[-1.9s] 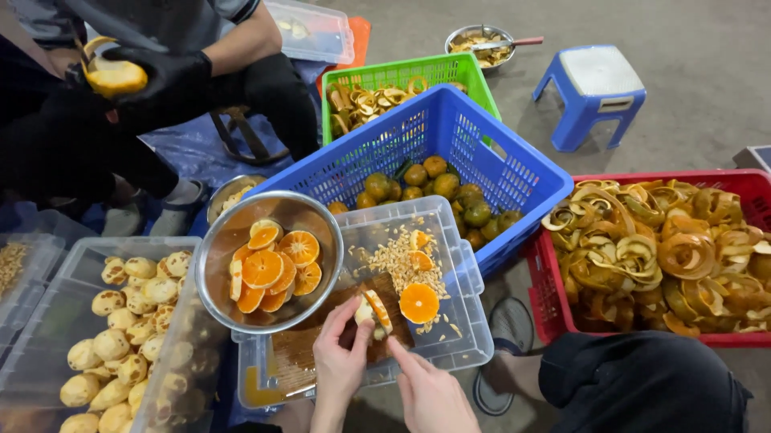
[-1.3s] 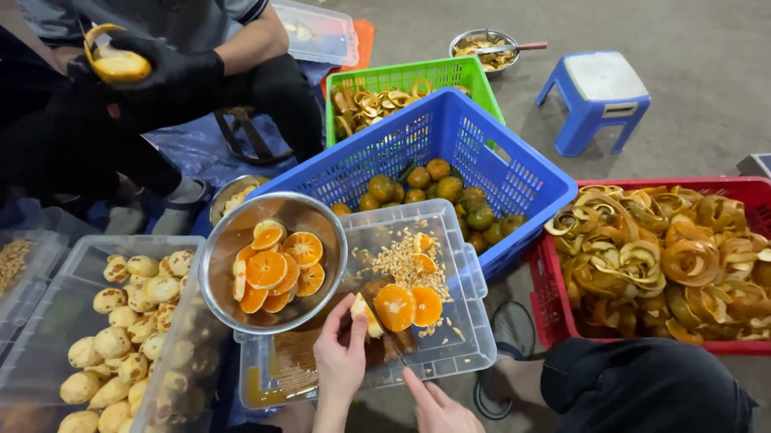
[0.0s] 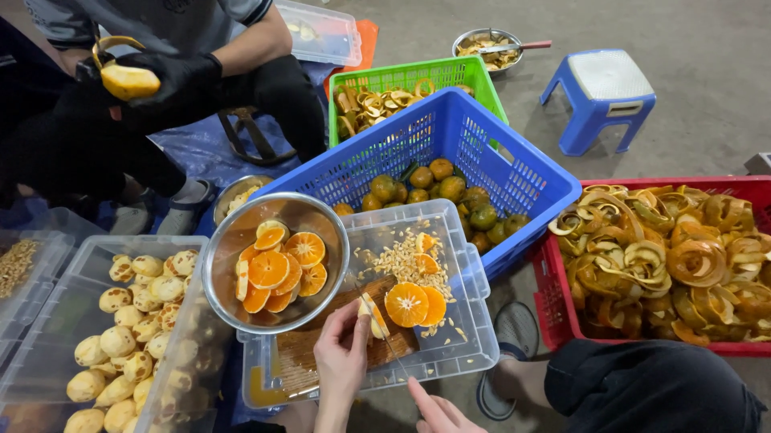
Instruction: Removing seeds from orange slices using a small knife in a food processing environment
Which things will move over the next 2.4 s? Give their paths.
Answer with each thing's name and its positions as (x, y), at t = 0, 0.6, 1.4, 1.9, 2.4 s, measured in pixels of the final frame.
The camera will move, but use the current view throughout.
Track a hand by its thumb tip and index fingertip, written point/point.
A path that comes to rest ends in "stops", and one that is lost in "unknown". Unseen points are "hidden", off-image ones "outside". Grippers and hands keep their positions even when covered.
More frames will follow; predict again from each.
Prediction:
dark-bladed knife: (388, 340) (383, 330) (377, 326) (387, 353) (431, 336)
peeled orange: (372, 316) (371, 316) (370, 316) (369, 317) (348, 316)
left hand: (364, 318)/(360, 301) (364, 321)/(362, 305) (363, 321)/(356, 305) (358, 318)/(352, 305) (330, 336)/(325, 317)
right hand: outside/(404, 383) (417, 413)/(399, 368) (413, 410)/(392, 354) (403, 432)/(394, 369) (469, 400)/(462, 365)

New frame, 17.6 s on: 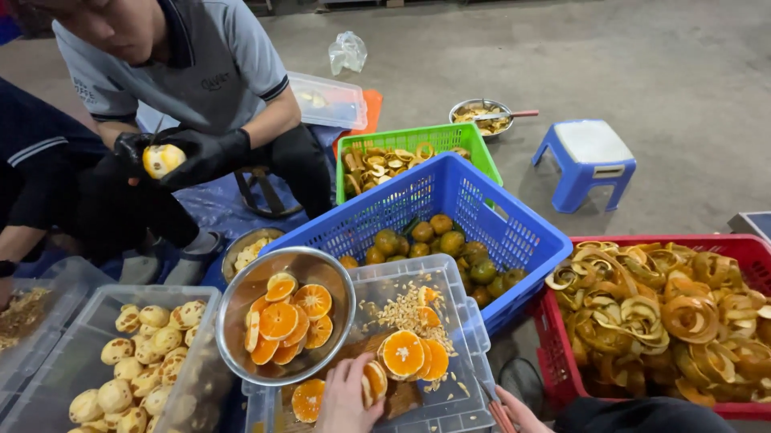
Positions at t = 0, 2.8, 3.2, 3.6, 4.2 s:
dark-bladed knife: (495, 409) (495, 376) (521, 351) (461, 288) (429, 279)
small orange slice: (436, 360) (436, 360) (440, 366) (418, 322) (332, 295)
orange slice with white core: (402, 354) (403, 362) (378, 371) stops
round orange slice: (373, 382) (326, 399) stops
left hand: (383, 409)/(373, 356) (422, 377)/(403, 342) (440, 376)/(427, 357) (414, 332)/(413, 316) (322, 298)/(327, 284)
right hand: (501, 417)/(490, 384) (515, 420)/(510, 411) (530, 402)/(524, 389) (478, 317)/(474, 311) (451, 292)/(448, 287)

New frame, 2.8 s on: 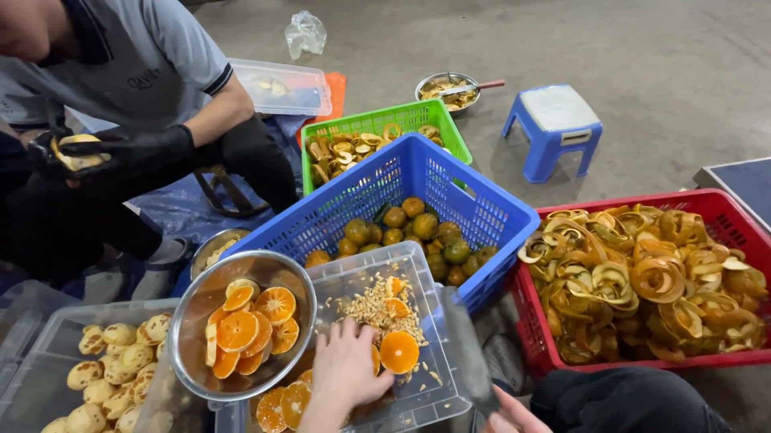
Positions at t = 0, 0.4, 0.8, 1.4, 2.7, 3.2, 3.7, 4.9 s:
dark-bladed knife: (471, 358) (492, 332) (425, 277) (395, 269) (405, 279) (412, 277) (401, 302) (419, 289)
small orange slice: (399, 351) (409, 359) (381, 318) (289, 300) (234, 330) stops
orange slice with white core: (372, 358) (346, 371) (346, 371) (346, 371) (362, 365) (352, 372) (358, 372) (363, 314)
left hand: (393, 372)/(373, 337) (413, 368)/(399, 350) (380, 328)/(379, 311) (281, 303)/(287, 288) (367, 408)/(365, 346) outside/(305, 394) (364, 397)/(350, 347) (368, 317)/(356, 298)
right hand: (493, 401)/(487, 392) (503, 383)/(498, 370) (443, 305)/(440, 299) (417, 281)/(415, 275) (427, 299)/(419, 285) (433, 299)/(425, 288) (425, 314)/(423, 311) (430, 302)/(429, 291)

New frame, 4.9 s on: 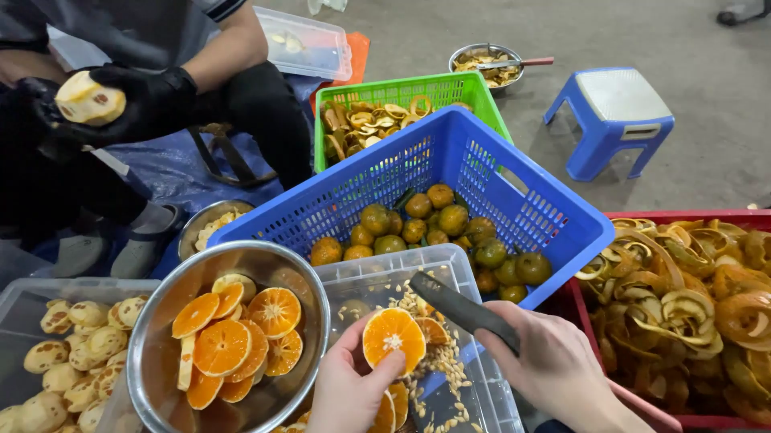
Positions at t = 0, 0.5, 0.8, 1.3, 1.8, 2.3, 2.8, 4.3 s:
dark-bladed knife: (470, 314) (469, 313) (469, 312) (468, 316) (461, 330) (457, 337) (455, 349) (464, 349)
orange slice with white core: (394, 340) (401, 347) (405, 351) (413, 358) (395, 345) (395, 341) (395, 343) (387, 318)
right hand: (486, 335)/(482, 317) (482, 337)/(480, 321) (482, 337)/(478, 319) (482, 340)/(470, 302) (476, 345)/(474, 327) (473, 347)/(480, 333) (472, 355)/(480, 342) (478, 356)/(483, 349)

